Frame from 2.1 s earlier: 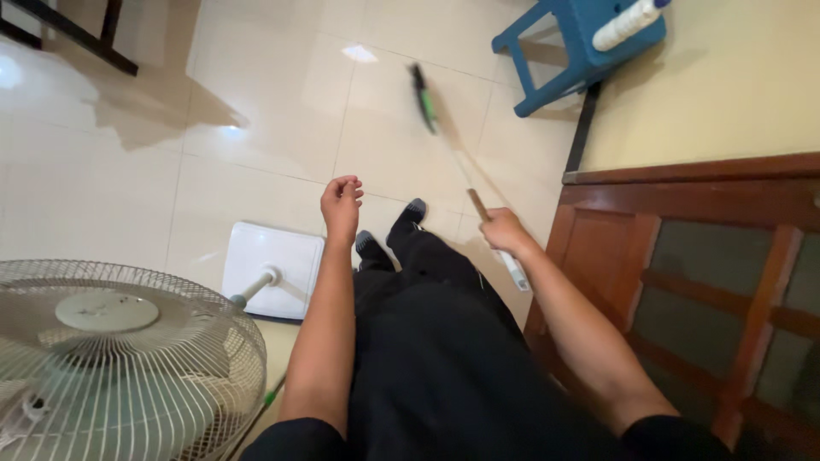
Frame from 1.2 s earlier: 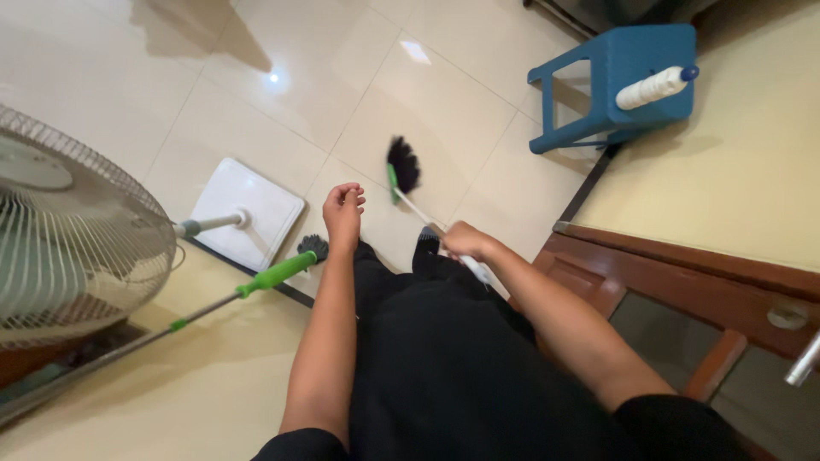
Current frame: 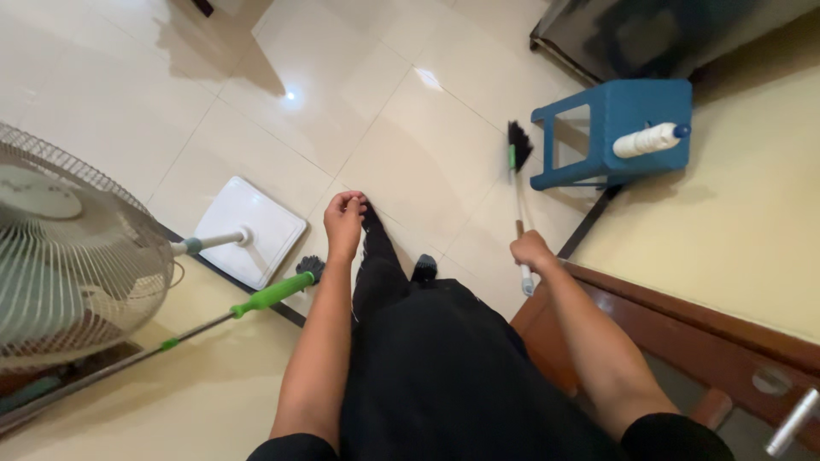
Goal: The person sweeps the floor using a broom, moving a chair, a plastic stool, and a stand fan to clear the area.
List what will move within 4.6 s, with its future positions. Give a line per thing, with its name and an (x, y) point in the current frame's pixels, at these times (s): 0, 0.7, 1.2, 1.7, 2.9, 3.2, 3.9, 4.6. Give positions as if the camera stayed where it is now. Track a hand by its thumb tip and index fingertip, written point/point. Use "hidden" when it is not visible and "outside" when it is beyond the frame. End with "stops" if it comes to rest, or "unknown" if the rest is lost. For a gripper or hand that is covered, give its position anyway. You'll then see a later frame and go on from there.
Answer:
broom with black bristles and green head: (518, 201) (272, 139) (314, 77) (469, 41) outside outside (161, 2) outside
left hand: (354, 199)/(360, 195) (297, 127)/(303, 122) (274, 110)/(279, 105) (284, 44)/(290, 40) (270, 34)/(274, 30) outside (151, 18)/(157, 15) outside
right hand: (517, 246)/(517, 254) (326, 174)/(328, 180) (363, 121)/(365, 127) (477, 85)/(482, 91) outside (431, 4)/(440, 12) (211, 20)/(216, 20) outside

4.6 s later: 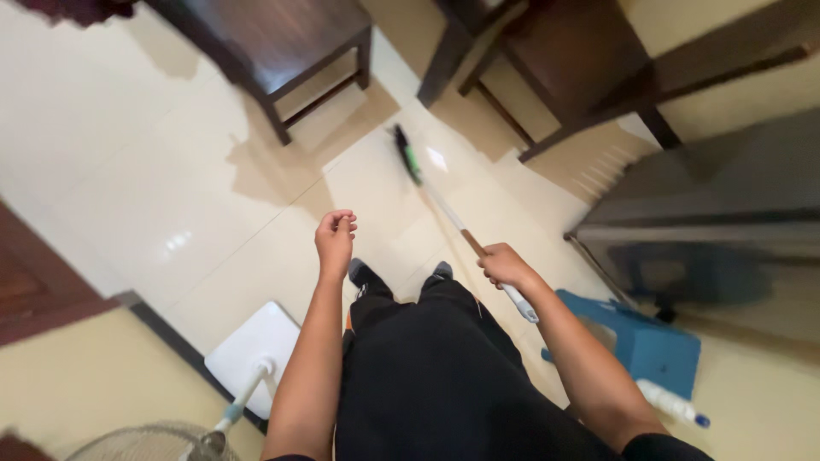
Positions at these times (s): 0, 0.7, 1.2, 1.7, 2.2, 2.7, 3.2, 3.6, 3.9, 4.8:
broom with black bristles and green head: (443, 209) (504, 233) (435, 249) (526, 196) (531, 155) (453, 203) (416, 209) (487, 184) (445, 199) (418, 108)
left hand: (345, 217)/(350, 213) (416, 232)/(420, 229) (430, 232)/(433, 228) (453, 215)/(456, 213) (433, 225)/(436, 222) (417, 190)/(421, 188) (383, 179)/(389, 178) (358, 184)/(364, 180) (350, 192)/(356, 189) (348, 145)/(354, 142)
right hand: (479, 261)/(479, 266) (509, 286)/(510, 287) (474, 281)/(473, 286) (529, 253)/(525, 257) (525, 198)/(527, 191) (475, 256)/(463, 226) (455, 255)/(455, 260) (482, 230)/(485, 229) (452, 245)/(451, 228) (422, 157)/(420, 167)

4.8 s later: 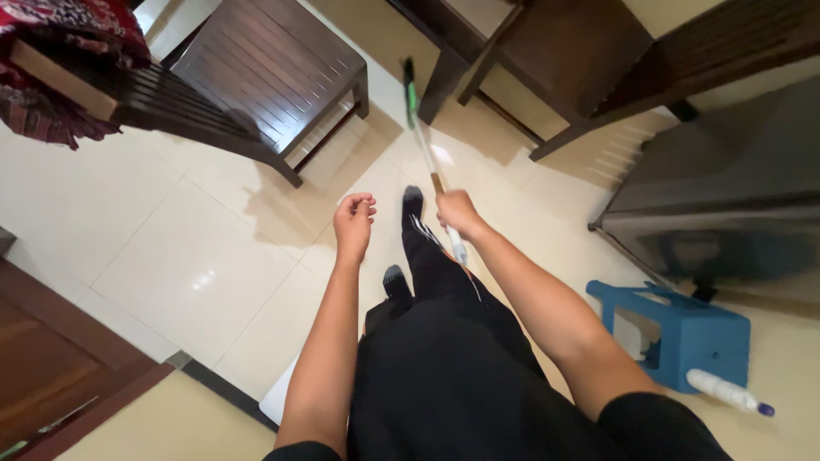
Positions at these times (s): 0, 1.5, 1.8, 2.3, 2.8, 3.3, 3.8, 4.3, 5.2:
broom with black bristles and green head: (427, 152) (400, 130) (395, 181) (412, 102) (430, 59) (422, 94) (396, 211) (377, 179) (434, 237)
left hand: (365, 202)/(370, 198) (330, 163)/(337, 160) (325, 180)/(331, 177) (337, 166)/(343, 164) (345, 142)/(350, 139) (352, 140)/(357, 137) (342, 195)/(349, 191) (334, 225)/(339, 221) (383, 254)/(387, 247)
right hand: (439, 199)/(438, 209) (420, 184)/(422, 176) (419, 225)/(422, 227) (418, 156)/(415, 164) (424, 80)/(431, 70) (432, 143)/(436, 144) (426, 255)/(429, 260) (415, 239)/(413, 221) (487, 277)/(480, 278)

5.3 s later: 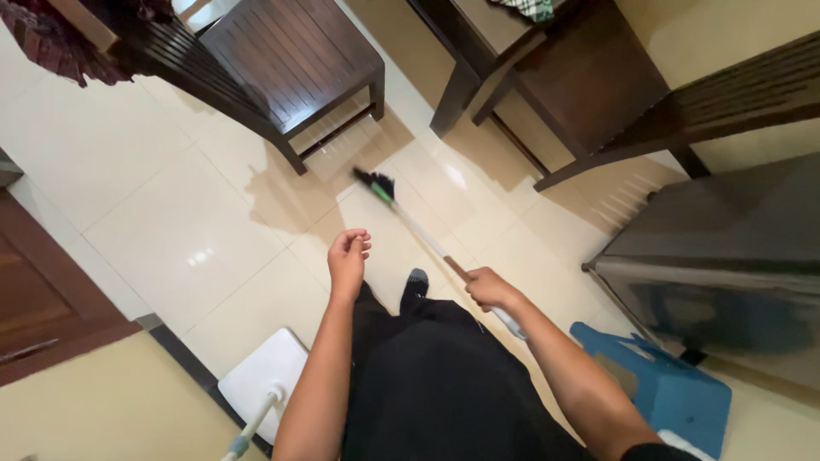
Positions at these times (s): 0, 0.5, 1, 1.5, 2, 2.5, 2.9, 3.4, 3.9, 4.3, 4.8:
broom with black bristles and green head: (423, 234) (478, 212) (370, 255) (385, 234) (492, 257) (338, 265) (290, 263) (473, 305) (462, 347) (367, 291) (278, 282)
left hand: (359, 237)/(364, 231) (351, 260)/(357, 255) (339, 273)/(343, 267) (328, 275)/(334, 268) (342, 243)/(348, 240) (264, 237)/(271, 232) (286, 234)/(293, 232) (349, 260)/(356, 258) (376, 296)/(383, 292) (335, 312)/(341, 307) (265, 297)/(270, 290)
right hand: (470, 286)/(465, 288) (494, 263)/(495, 255) (406, 281)/(412, 287) (440, 276)/(440, 279) (499, 312)/(501, 309) (353, 309)/(356, 318) (322, 307)/(319, 304) (475, 368)/(480, 372) (470, 397)/(470, 402) (387, 333)/(389, 336) (345, 313)/(350, 312)

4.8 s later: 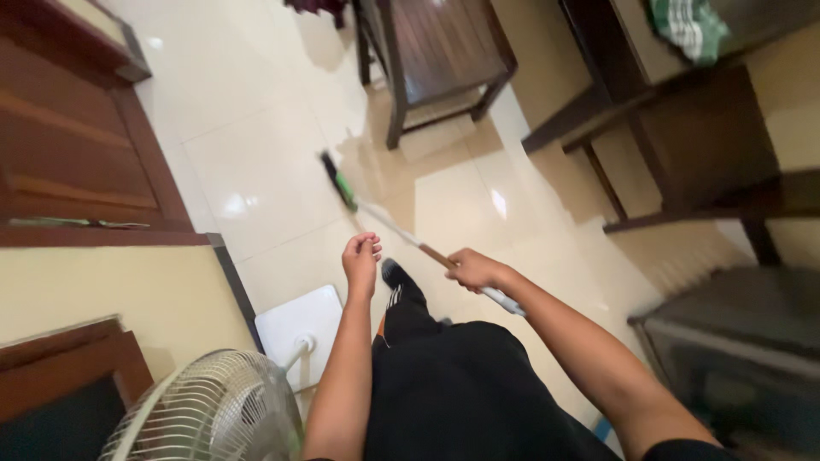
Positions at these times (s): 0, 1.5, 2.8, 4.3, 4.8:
broom with black bristles and green head: (393, 228) (294, 115) (347, 158) (231, 96) (241, 176)
left hand: (368, 241)/(373, 237) (317, 231)/(316, 226) (381, 291)/(378, 285) (260, 223)/(258, 218) (247, 208)/(246, 204)
right hand: (447, 275)/(448, 276) (353, 121)/(354, 110) (392, 130)/(388, 126) (276, 82)/(284, 80) (277, 141)/(284, 144)

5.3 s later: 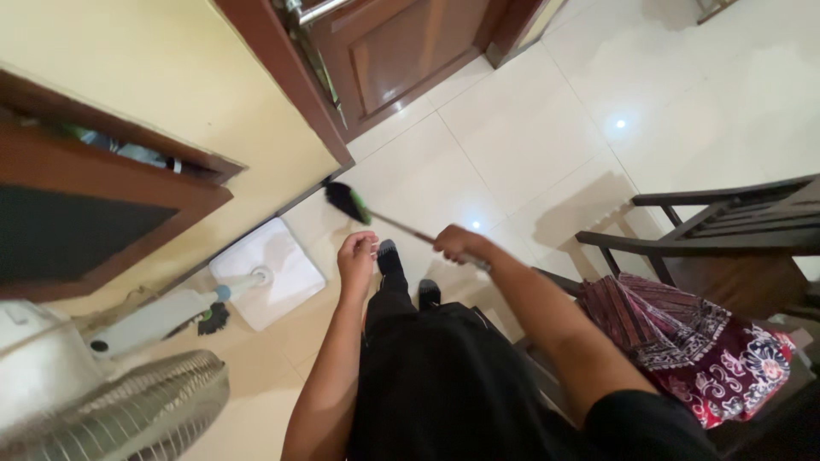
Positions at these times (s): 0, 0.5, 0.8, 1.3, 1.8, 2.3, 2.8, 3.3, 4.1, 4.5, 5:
broom with black bristles and green head: (398, 227) (491, 182) (454, 178) (408, 171) (539, 138) (518, 143) (454, 156) (551, 114) (516, 151) (414, 220) (523, 217)
left hand: (367, 238)/(373, 235) (377, 187)/(384, 186) (374, 187)/(380, 185) (368, 184)/(373, 182) (428, 151)/(433, 149) (452, 150)/(457, 149) (440, 159)/(444, 157) (449, 152)/(453, 151) (461, 141)/(467, 141) (411, 169)/(418, 170) (443, 170)/(449, 172)
right hand: (433, 248)/(438, 253) (501, 225)/(504, 228) (482, 233)/(482, 237) (435, 201)/(438, 210) (553, 178)/(554, 186) (551, 193)/(547, 194) (484, 188)/(485, 196) (573, 147)/(574, 157) (536, 199)/(533, 203) (441, 260)/(440, 266) (537, 268)/(538, 262)

